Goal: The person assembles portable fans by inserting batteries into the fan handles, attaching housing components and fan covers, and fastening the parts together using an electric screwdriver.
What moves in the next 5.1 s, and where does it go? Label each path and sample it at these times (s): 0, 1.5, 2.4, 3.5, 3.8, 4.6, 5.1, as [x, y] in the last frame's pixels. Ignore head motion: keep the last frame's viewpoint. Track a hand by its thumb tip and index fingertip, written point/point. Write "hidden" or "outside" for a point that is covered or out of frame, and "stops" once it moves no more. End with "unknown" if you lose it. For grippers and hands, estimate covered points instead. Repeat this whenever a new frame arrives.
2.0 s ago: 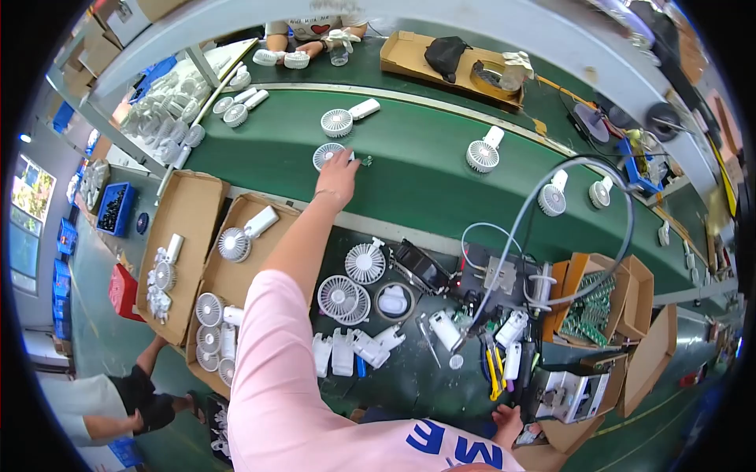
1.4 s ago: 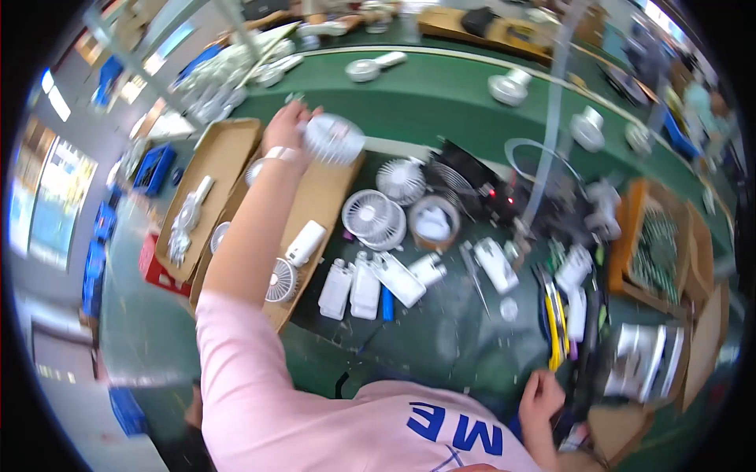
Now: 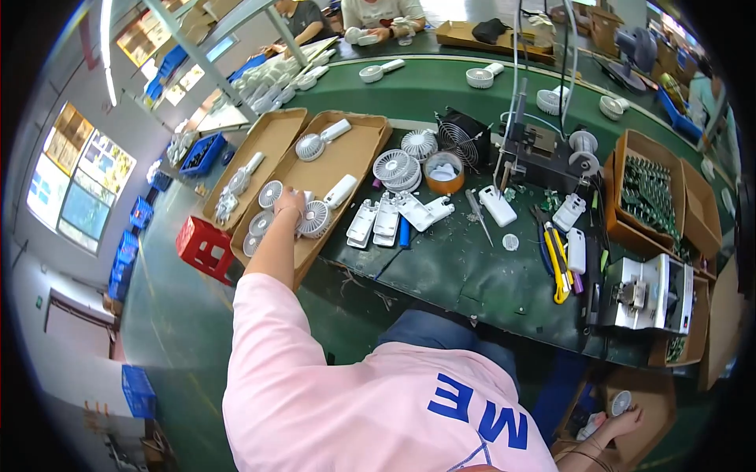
white handheld fan: [278, 195] [445, 186] [458, 199] [435, 204] [420, 196] [470, 248] [480, 254]
black electric screwdriver: [592, 289] [625, 309] [552, 295] [522, 288] [523, 282] [511, 262] [520, 269]
left hand: [301, 191]/[290, 188] [455, 237]/[461, 220] [467, 249]/[469, 228] [426, 242]/[460, 243] [413, 233]/[436, 222] [477, 288]/[485, 282] [483, 294]/[490, 289]
right hand: [641, 405]/[642, 403] [667, 381]/[667, 336] [549, 302]/[510, 300] [513, 325]/[494, 288] [513, 297]/[496, 287] [512, 295]/[538, 265] [555, 326]/[535, 270]

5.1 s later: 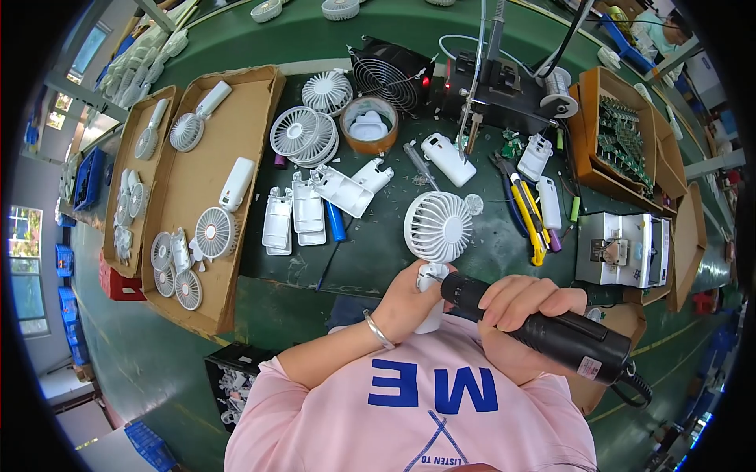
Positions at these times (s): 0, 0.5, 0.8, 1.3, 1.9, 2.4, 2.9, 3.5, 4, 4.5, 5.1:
white handheld fan: [437, 242] [423, 237] [427, 239] [414, 248] [393, 248] [411, 238] [390, 234] [428, 263] [371, 221] [380, 221] [346, 210]
black electric screwdriver: [541, 328] [557, 330] [560, 331] [553, 328] [574, 260] [569, 240] stops
white fan handle cover: hidden hidden hidden hidden [426, 288] [437, 271] [459, 255] [486, 234] [473, 236] stops
purple cylindrical battery: hidden hidden hidden hidden hidden hidden hidden [419, 327] [399, 280] [420, 270] [404, 253]
left hand: [450, 284]/[453, 272] [448, 280]/[454, 267] [451, 285]/[455, 271] [435, 288]/[439, 272] [403, 263]/[410, 229] [390, 245]/[426, 234] [399, 247]/[409, 241] [428, 269]/[445, 265] [387, 241]/[400, 227] [399, 247]/[409, 223] [367, 229]/[376, 215]
right hand: [581, 379]/[547, 304] [562, 362]/[570, 312] [535, 342]/[571, 313] [509, 318]/[550, 305] [566, 255]/[575, 247] [435, 281]/[451, 254] [406, 279]/[423, 258] [442, 248]/[447, 217] [430, 281]/[431, 275] [418, 283]/[430, 273] [416, 277]/[415, 259]

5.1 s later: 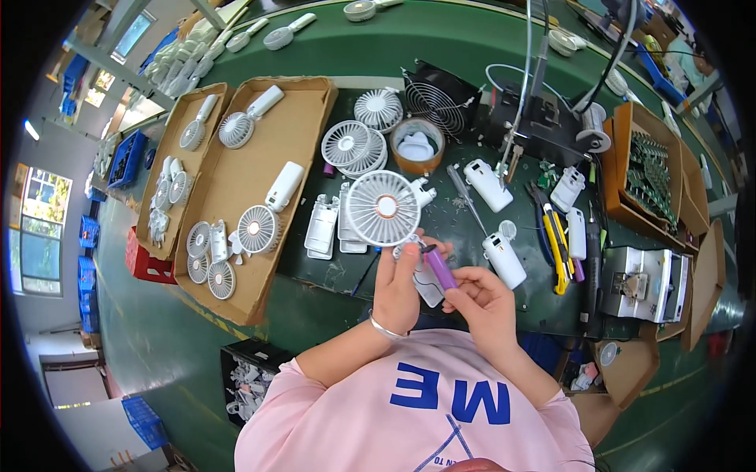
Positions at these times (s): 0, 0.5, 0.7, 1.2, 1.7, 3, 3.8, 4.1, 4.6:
white handheld fan: [392, 224] [398, 228] [408, 226] [420, 231] [434, 239] [409, 232] [393, 224] [404, 222] [430, 228]
white fan handle cover: [504, 260] [504, 260] [504, 260] [504, 260] [504, 260] [504, 260] [498, 251] [471, 272] [449, 273]
purple cylindrical battery: [441, 270] [440, 281] [440, 283] [449, 284] [443, 299] [430, 280] [421, 280] [440, 273] hidden
left hand: [410, 244]/[419, 232] [419, 248]/[428, 238] [422, 244]/[435, 241] [432, 247]/[447, 247] [442, 260]/[454, 262] [428, 271]/[426, 239] [414, 248]/[415, 218] [417, 238]/[436, 227] [453, 258]/[454, 237]
right hand: [449, 294]/[450, 276] [448, 302]/[450, 283] [462, 306]/[455, 288] [463, 312]/[461, 298] [442, 333]/[442, 320] [428, 301]/[430, 296] [492, 280]/[508, 253] [470, 300]/[486, 265] [448, 301]/[460, 267]

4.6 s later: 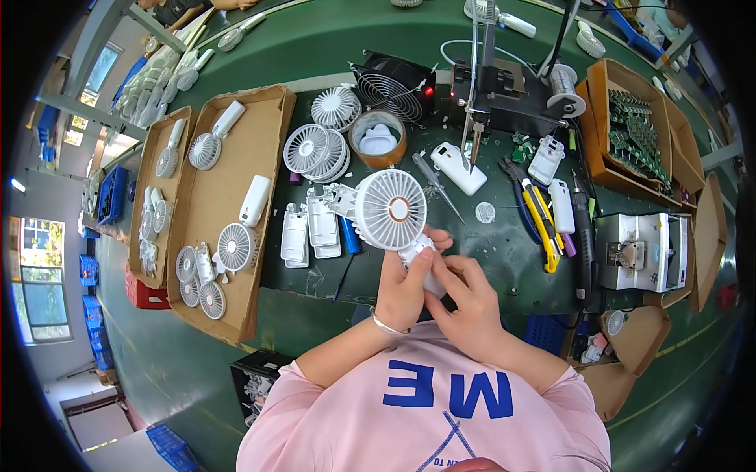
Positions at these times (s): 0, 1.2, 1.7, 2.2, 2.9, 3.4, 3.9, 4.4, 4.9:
white handheld fan: [398, 223] [444, 235] [418, 252] [423, 241] [430, 247] [438, 239] [445, 244] [300, 217] [207, 73]
black electric screwdriver: [582, 240] [582, 240] [624, 314] [601, 310] [546, 362] [531, 365] [516, 350] [567, 307] [558, 313]
white fan handle cover: [425, 267] [449, 291] hidden hidden hidden hidden hidden hidden hidden
left hand: [426, 251]/[426, 228] [441, 279]/[458, 250] [429, 290]/[449, 261] [453, 279]/[459, 262] [457, 303]/[465, 274] [461, 292]/[464, 275] [463, 296]/[467, 277] [373, 261]/[350, 210] [244, 109]/[232, 113]
right hand: [429, 296]/[435, 259] [597, 302]/[576, 283] [677, 361]/[674, 300] [591, 323]/[571, 289] [513, 392]/[524, 381] [515, 388]/[517, 382] [526, 385]/[534, 362] [587, 329]/[566, 271] [590, 345]/[559, 276]

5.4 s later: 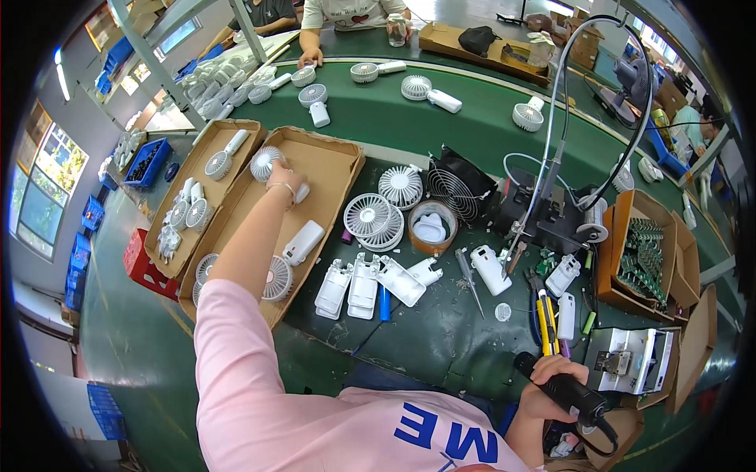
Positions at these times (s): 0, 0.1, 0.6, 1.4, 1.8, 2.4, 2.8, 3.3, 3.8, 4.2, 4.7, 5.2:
white handheld fan: [275, 170] [275, 166] [412, 291] [458, 328] [460, 335] [466, 339] [450, 333] [446, 342] [451, 332] [434, 336] [445, 326] [422, 330]
black electric screwdriver: [563, 389] [566, 388] [564, 378] [570, 416] [533, 422] [535, 409] [550, 415] [541, 419] [622, 346] [579, 349] stops
white fan handle cover: hidden hidden hidden hidden hidden hidden hidden hidden hidden [465, 375] [463, 358] hidden
left hand: [302, 174]/[283, 167] [297, 184]/[283, 173] [417, 335]/[423, 295] [456, 361]/[469, 353] [454, 370]/[470, 361] [465, 372]/[472, 367] [467, 369]/[473, 358] [462, 380]/[468, 366] [441, 346]/[471, 346] [439, 351]/[450, 323] [436, 337]/[457, 333] [435, 352]/[439, 334]
right hand: [580, 417]/[561, 369] [585, 415]/[563, 368] [588, 406]/[561, 348] [564, 435]/[575, 400] [506, 432]/[537, 410] [522, 411]/[543, 398] [550, 434]/[559, 407] [546, 441]/[542, 407] [621, 341]/[637, 339] [583, 356]/[571, 346] [444, 364]/[466, 344] [432, 375]/[447, 363]

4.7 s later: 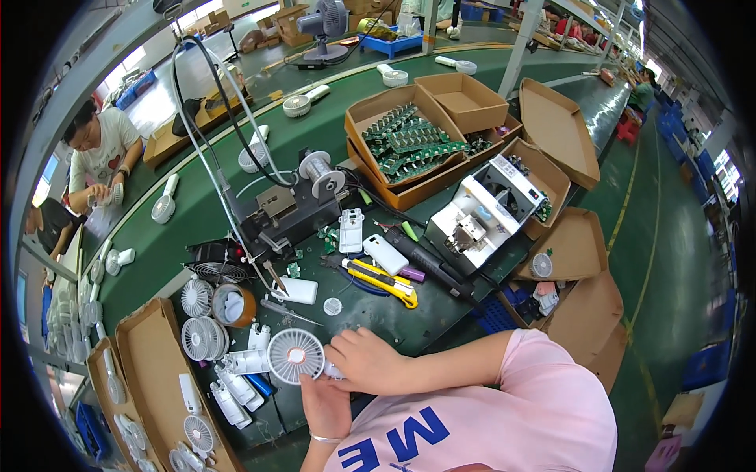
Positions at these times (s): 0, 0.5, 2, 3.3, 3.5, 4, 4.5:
white handheld fan: [306, 359] [303, 374] [304, 358] [262, 365] [266, 366] [275, 362] [279, 365]
white fan handle cover: [335, 368] hidden [335, 308] [342, 301] [334, 326] [309, 379] [314, 390]
left hand: [302, 374]/[319, 354] [324, 380]/[317, 365] [325, 374]/[331, 359] [281, 374]/[279, 353] [282, 375]/[286, 355] [304, 369]/[295, 353] [309, 381]/[300, 354]
right hand: [336, 382]/[333, 355] [346, 393]/[346, 375] [333, 368]/[333, 362] [356, 313]/[346, 289] [352, 343]/[340, 317] [335, 395]/[316, 372] [471, 275]/[442, 286]

